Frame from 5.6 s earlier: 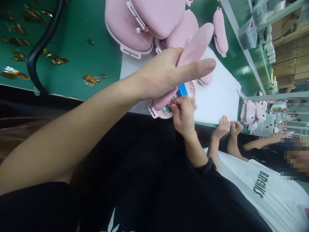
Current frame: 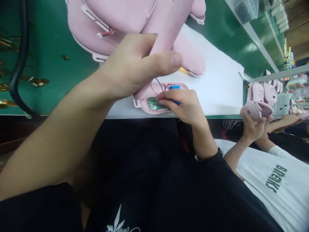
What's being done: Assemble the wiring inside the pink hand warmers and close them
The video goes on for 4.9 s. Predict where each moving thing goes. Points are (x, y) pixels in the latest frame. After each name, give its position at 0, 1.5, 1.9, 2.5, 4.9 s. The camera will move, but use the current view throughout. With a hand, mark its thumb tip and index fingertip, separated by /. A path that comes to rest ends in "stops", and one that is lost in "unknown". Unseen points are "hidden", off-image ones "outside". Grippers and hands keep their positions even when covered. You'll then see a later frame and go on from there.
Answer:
pink hand warmer: (162, 81) (167, 85) (166, 87) (159, 83) (222, 93)
pink hand warmer: (198, 9) (198, 9) (198, 9) hidden (182, 100)
right hand: (158, 99)/(154, 101) (175, 86)/(167, 80) (158, 97)/(154, 99) (157, 96)/(155, 99) unknown

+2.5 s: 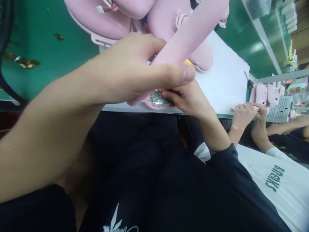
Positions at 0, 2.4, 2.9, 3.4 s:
pink hand warmer: (169, 71) (228, 91) stops
pink hand warmer: hidden (187, 95) (164, 77) (161, 74)
left hand: (194, 68)/(161, 79) (174, 91)/(185, 76) (204, 59)/(157, 69) (202, 56)/(161, 68)

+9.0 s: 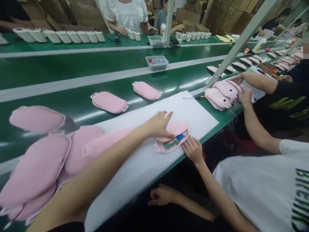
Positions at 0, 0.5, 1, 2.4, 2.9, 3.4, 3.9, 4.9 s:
pink hand warmer: (147, 90) (136, 122) (118, 171) (118, 169) (116, 169) (117, 171) (114, 171) (109, 179)

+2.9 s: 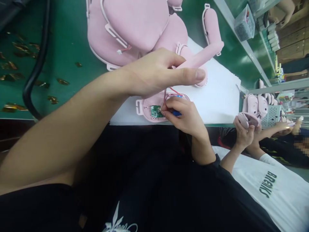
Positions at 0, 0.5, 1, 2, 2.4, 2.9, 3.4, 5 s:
pink hand warmer: (167, 95) (168, 98) (174, 97) (170, 100) (169, 100) (174, 96) (173, 97) (227, 115)
left hand: (205, 75)/(176, 81) (207, 87)/(177, 87) (200, 100)/(170, 101) (196, 96)/(171, 96) (196, 95)/(167, 99) (196, 98)/(166, 96) (198, 97)/(165, 100) (199, 117)/(205, 98)
right hand: (163, 110)/(162, 113) (163, 112)/(159, 115) (159, 118)/(153, 120) (167, 118)/(162, 119) (172, 108)/(169, 109) (165, 103)/(159, 106) (166, 105)/(158, 107) unknown

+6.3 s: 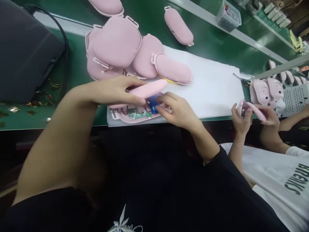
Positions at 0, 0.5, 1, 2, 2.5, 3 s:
pink hand warmer: (139, 105) (139, 101) (140, 100) (146, 100) (138, 96) (140, 97)
left hand: (149, 101)/(150, 89) (142, 100)/(148, 90) (142, 94)/(143, 92) (145, 103)/(151, 97) (129, 90)/(130, 99) (138, 90)/(132, 97)
right hand: (158, 109)/(154, 104) (146, 106)/(143, 108) (138, 107)/(136, 108) (148, 112)/(142, 113) (130, 111)/(132, 114) (133, 123)/(135, 117)

